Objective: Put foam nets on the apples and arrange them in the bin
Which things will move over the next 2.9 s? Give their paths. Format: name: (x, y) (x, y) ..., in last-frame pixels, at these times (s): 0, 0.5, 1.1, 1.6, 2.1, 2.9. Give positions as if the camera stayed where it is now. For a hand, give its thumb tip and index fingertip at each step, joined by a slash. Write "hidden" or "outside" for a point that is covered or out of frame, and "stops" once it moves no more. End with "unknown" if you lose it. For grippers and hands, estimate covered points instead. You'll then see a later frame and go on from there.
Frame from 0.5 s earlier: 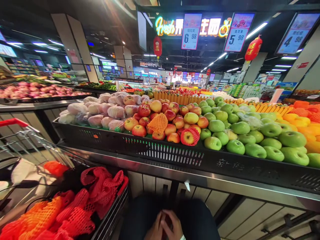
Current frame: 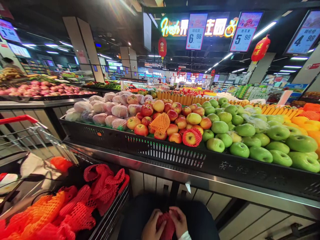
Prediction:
red foam net: (166, 225) (161, 233) (162, 227) (163, 221) (164, 216) (167, 218)
left hand: (165, 218)/(165, 216) (161, 214)/(159, 219) (162, 220)/(160, 224) unknown
right hand: (170, 211)/(168, 209) (160, 230)/(164, 239) (164, 219)/(164, 227) unknown

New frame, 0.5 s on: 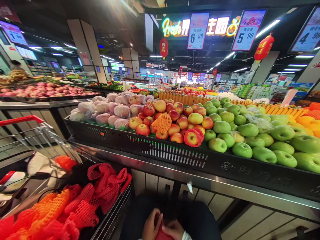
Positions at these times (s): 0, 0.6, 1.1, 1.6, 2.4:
red foam net: (163, 233) (164, 226) (165, 220) (166, 215) (169, 217)
right hand: (162, 229)/(165, 238) (166, 219)/(166, 227) unknown

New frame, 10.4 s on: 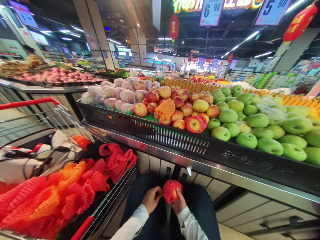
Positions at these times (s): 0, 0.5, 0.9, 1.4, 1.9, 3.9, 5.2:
red apple: (173, 193) (167, 193) (140, 110) (147, 112) stops
red foam net: (171, 190) (167, 194) (140, 109) (147, 111) stops
red-yellow apple: (179, 124) (179, 124) (179, 124) (179, 124) (179, 124) (179, 124) (176, 117)
left hand: (160, 197)/(162, 195) (165, 202)/(169, 183) (150, 114)/(133, 104) (150, 117)/(142, 105) (125, 156)/(121, 153) (180, 207)/(179, 202) (180, 122)/(173, 112)

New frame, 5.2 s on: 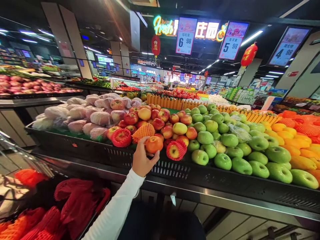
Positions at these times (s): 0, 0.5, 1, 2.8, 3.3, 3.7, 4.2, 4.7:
red-yellow apple: (154, 145) (159, 185) (149, 201) (152, 219) (144, 234) (174, 231) (172, 227) (157, 212)
red foam net: hidden (175, 212) (169, 213) (148, 216) (139, 230) (170, 230) (171, 226) (157, 211)
left hand: (158, 152)/(150, 139) (152, 195)/(158, 176) (153, 218)/(144, 185) (137, 223)/(147, 203) unknown

